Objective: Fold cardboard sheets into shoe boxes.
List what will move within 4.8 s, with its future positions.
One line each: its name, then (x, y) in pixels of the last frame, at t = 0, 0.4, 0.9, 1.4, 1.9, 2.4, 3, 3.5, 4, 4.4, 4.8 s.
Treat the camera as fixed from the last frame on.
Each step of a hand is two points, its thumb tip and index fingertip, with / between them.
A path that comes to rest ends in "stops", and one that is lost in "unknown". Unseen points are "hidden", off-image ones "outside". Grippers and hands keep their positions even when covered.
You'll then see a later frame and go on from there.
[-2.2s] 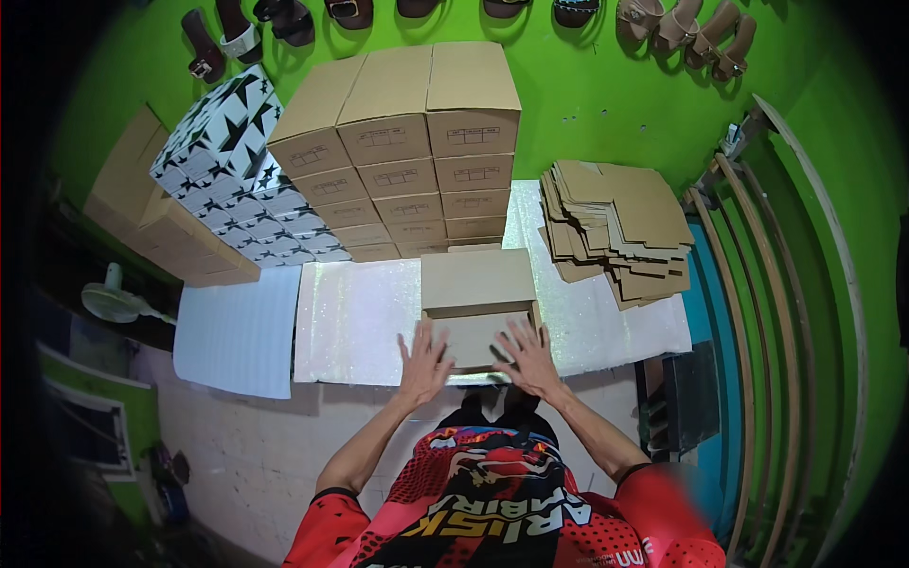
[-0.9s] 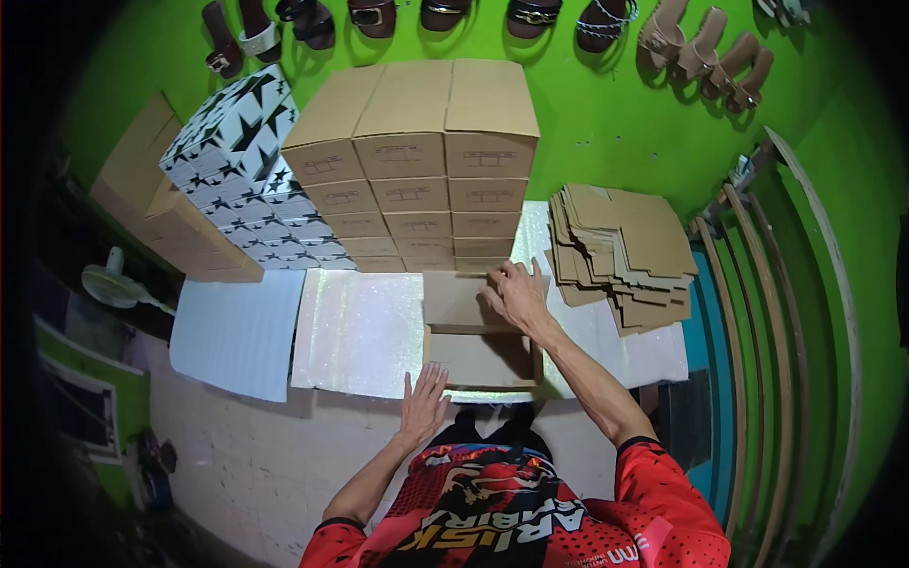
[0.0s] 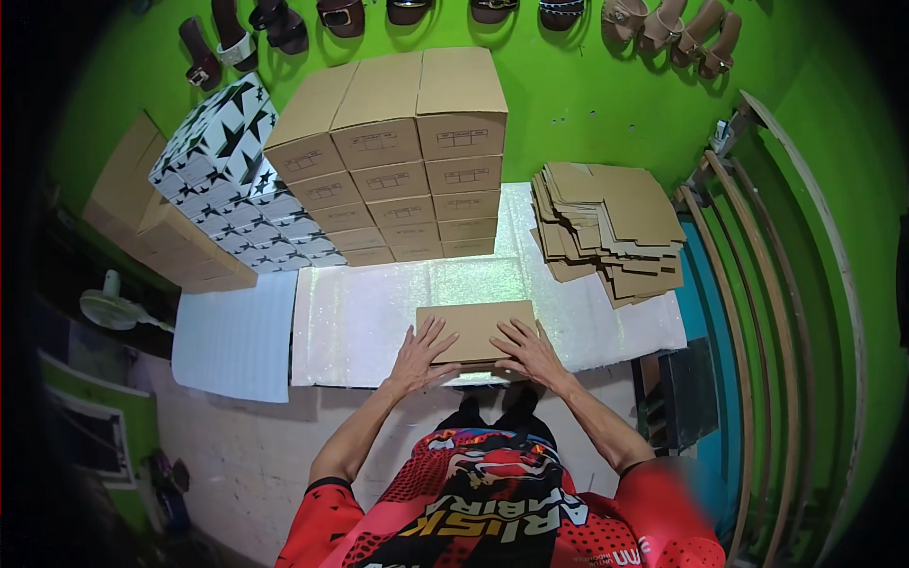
brown cardboard shoe box: (476, 334) (478, 335) (475, 335) (471, 326) (473, 329) (491, 323) (530, 286) (530, 285) (533, 285) (540, 278) (534, 243)
left hand: (459, 372)/(458, 333) (460, 375)/(460, 337) (470, 369)/(454, 333) (452, 351)/(456, 324) (468, 396)/(464, 355) (479, 386)/(478, 349) (534, 347)/(523, 312) (528, 303)/(508, 274) (527, 288)/(504, 267) (532, 281)/(511, 258) (519, 265)/(503, 249)
right hand: (497, 368)/(492, 339) (497, 367)/(492, 339) (456, 354)/(455, 323) (492, 352)/(502, 316) (482, 393)/(479, 361) (492, 385)/(490, 359) (549, 341)/(541, 318) (538, 350)/(535, 305) (538, 346)/(532, 305) (538, 340)/(535, 300) (529, 301)/(525, 263)

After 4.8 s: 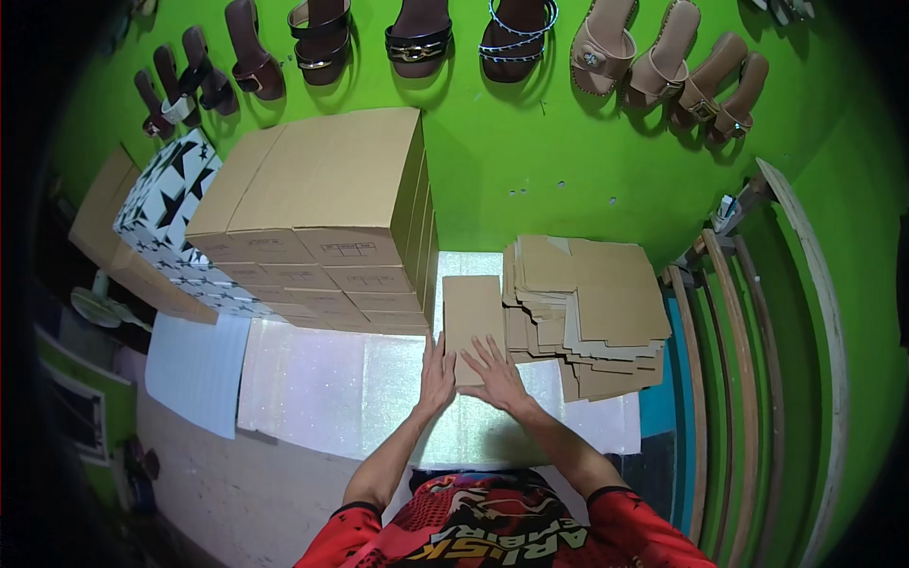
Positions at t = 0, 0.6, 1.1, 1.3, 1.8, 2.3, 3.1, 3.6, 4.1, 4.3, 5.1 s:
brown cardboard shoe box: (473, 329) (459, 282) (461, 279) (450, 283) (455, 282) (459, 289) stops
brown cardboard box blank: (608, 288) (608, 288) (608, 288) (608, 288) (608, 288) (599, 289) (557, 393) (554, 405) (517, 429) (480, 434) (390, 437)
left hand: (450, 356)/(438, 334) (450, 372)/(448, 338) (451, 382)/(454, 343) (447, 384)/(451, 344) (450, 382)/(448, 339) (459, 378)/(459, 334) (490, 409)/(495, 369) (492, 415)/(491, 375) (471, 390)/(429, 363) (433, 392)/(404, 372) (371, 387)/(363, 375)
right hand: (457, 395)/(459, 353) (448, 342)/(443, 304) (445, 272)/(462, 250) (426, 284)/(444, 260) (421, 295)/(424, 272) (524, 295)/(546, 270) (556, 366)/(583, 328) (557, 398)/(576, 368) (524, 414)/(537, 402) (487, 426)/(497, 415) (369, 465)/(369, 448)

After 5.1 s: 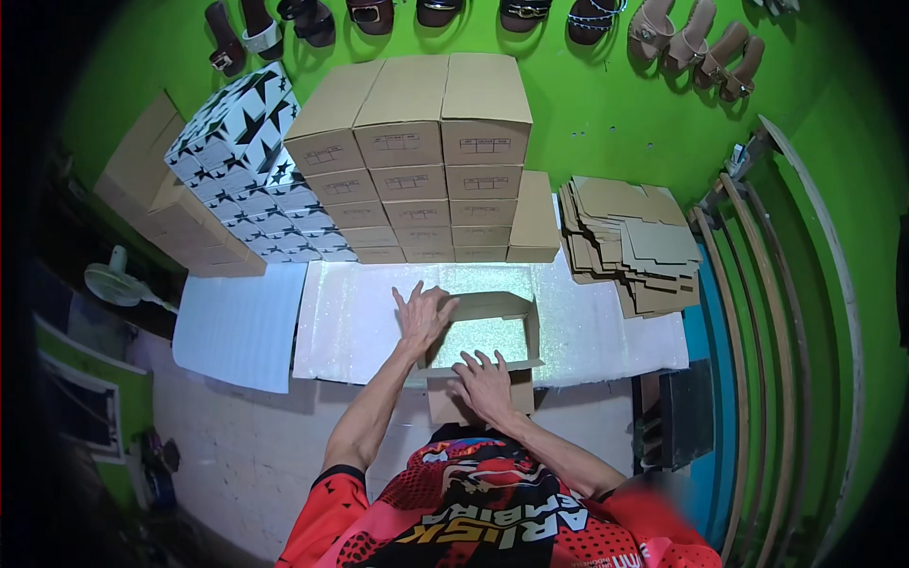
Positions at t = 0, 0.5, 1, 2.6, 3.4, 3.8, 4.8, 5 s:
left hand: (457, 304)/(443, 297) (455, 324)/(446, 298) (466, 299)/(452, 279) (457, 345)/(440, 312) (434, 325)/(433, 303) (458, 338)/(444, 308) (453, 340)/(446, 313) unknown
right hand: (454, 385)/(455, 367) (455, 396)/(457, 367) (459, 391)/(468, 370) (504, 360)/(518, 328) (490, 375)/(485, 357) (470, 357)/(478, 325) (519, 387)/(537, 355) (542, 354)/(567, 330)

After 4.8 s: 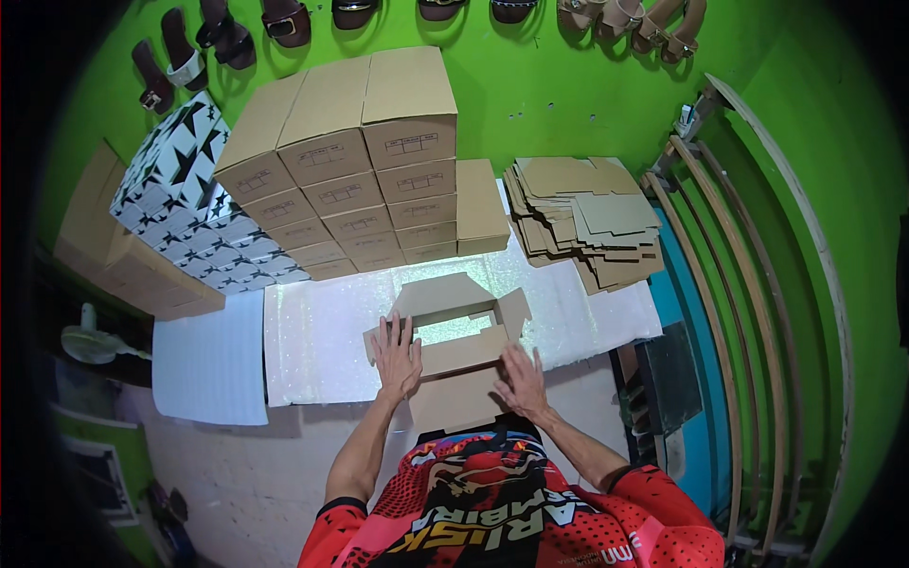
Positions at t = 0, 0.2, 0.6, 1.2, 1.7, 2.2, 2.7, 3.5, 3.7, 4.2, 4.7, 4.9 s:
right hand: (492, 380)/(505, 345) (510, 344)/(532, 317) (465, 369)/(475, 321) (468, 366)/(478, 321) (461, 363)/(464, 326) (456, 362)/(463, 332) (466, 350)/(473, 316) (462, 367)/(469, 320) (462, 359)/(470, 315) (434, 310)/(437, 265) (452, 351)/(450, 329) (449, 342)/(444, 319)

